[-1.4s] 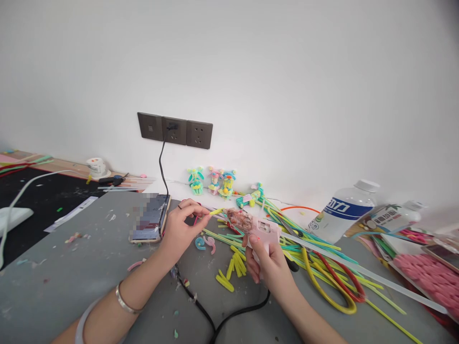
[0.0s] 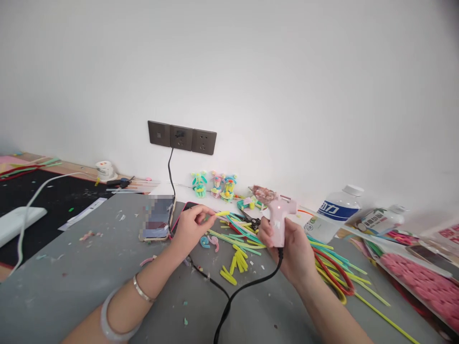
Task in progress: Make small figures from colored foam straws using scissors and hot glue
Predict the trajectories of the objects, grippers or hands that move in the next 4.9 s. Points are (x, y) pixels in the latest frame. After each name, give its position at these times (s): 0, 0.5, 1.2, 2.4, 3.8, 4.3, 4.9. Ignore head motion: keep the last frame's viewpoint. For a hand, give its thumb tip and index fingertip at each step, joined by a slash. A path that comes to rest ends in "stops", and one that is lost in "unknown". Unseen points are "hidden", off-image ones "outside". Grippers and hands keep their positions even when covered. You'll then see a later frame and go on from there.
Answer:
pink hot glue gun: (278, 207) (113, 205) (98, 251) (111, 249) stops
short yellow foam straw piece: (222, 214) (226, 222) (232, 234) (231, 227) stops
short yellow foam straw piece: (228, 277) (228, 277) (228, 277) (248, 218) (251, 219) (255, 225) (255, 228)
right hand: (279, 213)/(275, 230) (123, 221)/(128, 218) (107, 274)/(112, 257) (250, 217)/(245, 215) (250, 223)/(255, 225) (256, 219)/(254, 224) (256, 220)/(256, 222)

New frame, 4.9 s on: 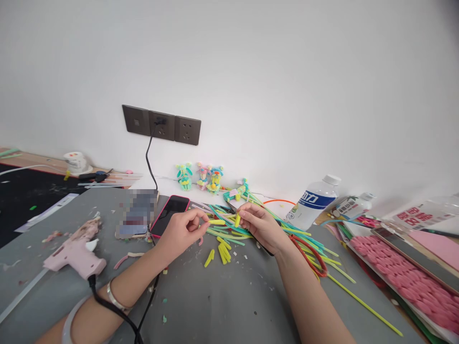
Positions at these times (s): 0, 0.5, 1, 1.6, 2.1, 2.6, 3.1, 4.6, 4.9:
short yellow foam straw piece: (237, 220) (227, 209) (231, 210) hidden hidden (220, 228) hidden hidden hidden
short yellow foam straw piece: (209, 258) (209, 258) (209, 258) (209, 258) (209, 260) (224, 233) (219, 218) stops
right hand: (238, 212)/(239, 213) (235, 206)/(235, 214) (235, 207)/(238, 214) (213, 246)/(214, 249) (212, 257)/(213, 259) (227, 231)/(229, 235) (226, 216)/(228, 221) (224, 218)/(226, 224) (223, 219)/(224, 223)

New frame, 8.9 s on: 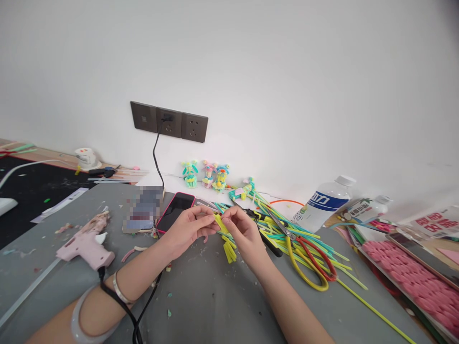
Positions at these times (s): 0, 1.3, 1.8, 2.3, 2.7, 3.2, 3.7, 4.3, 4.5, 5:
left hand: (219, 216)/(214, 220) (211, 211)/(211, 214) (211, 214)/(212, 218) (221, 225)/(218, 216) (218, 219)/(215, 219) stops
right hand: (224, 216)/(224, 223) (228, 213)/(222, 221) (225, 217)/(223, 222) (224, 219)/(224, 219) (220, 223)/(221, 220) (221, 222)/(221, 220) (222, 221)/(221, 221) (224, 222)/(221, 219) (224, 226)/(220, 214) (225, 221)/(225, 220)

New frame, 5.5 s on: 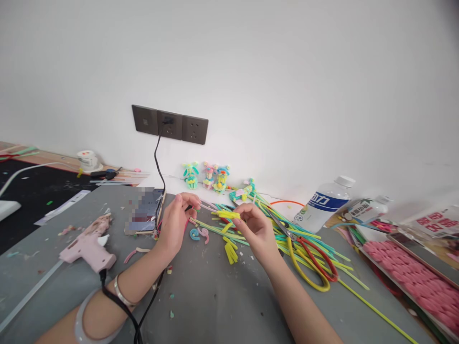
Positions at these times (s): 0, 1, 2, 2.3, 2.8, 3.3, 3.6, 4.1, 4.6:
left hand: (182, 193)/(197, 207) (202, 201)/(210, 211) (212, 211)/(212, 213) (200, 199)/(202, 213) (200, 198)/(191, 221) (221, 223)/(210, 229) (220, 223)/(213, 228) (218, 217)/(217, 224) (216, 213)/(217, 222)
right hand: (234, 217)/(235, 216) (237, 215)/(237, 217) (235, 215)/(233, 217) (235, 225)/(233, 223) (232, 226)/(227, 224) (235, 223)/(233, 221) (237, 219)/(236, 219) (238, 215)/(238, 216) (239, 214)/(238, 214)

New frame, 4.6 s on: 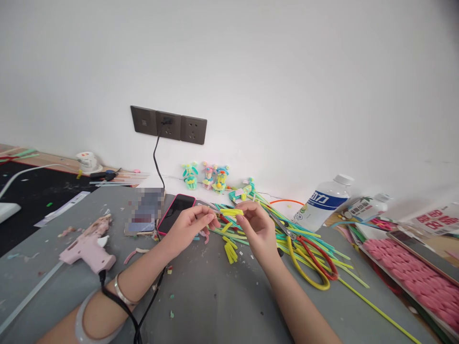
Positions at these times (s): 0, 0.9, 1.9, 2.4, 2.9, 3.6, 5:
short yellow foam straw piece: (231, 213) (217, 221) (216, 221) (219, 222) (219, 223) (221, 229) (225, 239)
short yellow foam straw piece: (232, 211) (218, 219) (217, 219) (219, 220) (220, 220) (222, 227) (227, 237)
left hand: (216, 213)/(217, 221) (220, 224)/(218, 215) (218, 223)/(217, 223) (218, 224)/(220, 220) (218, 222)/(221, 219) (222, 229)/(227, 226) (226, 238)/(228, 238)
right hand: (239, 213)/(238, 214) (223, 222)/(224, 223) (223, 225)/(224, 219) (223, 224)/(223, 221) (231, 220)/(226, 217) (228, 221)/(226, 225) (240, 212)/(244, 226)

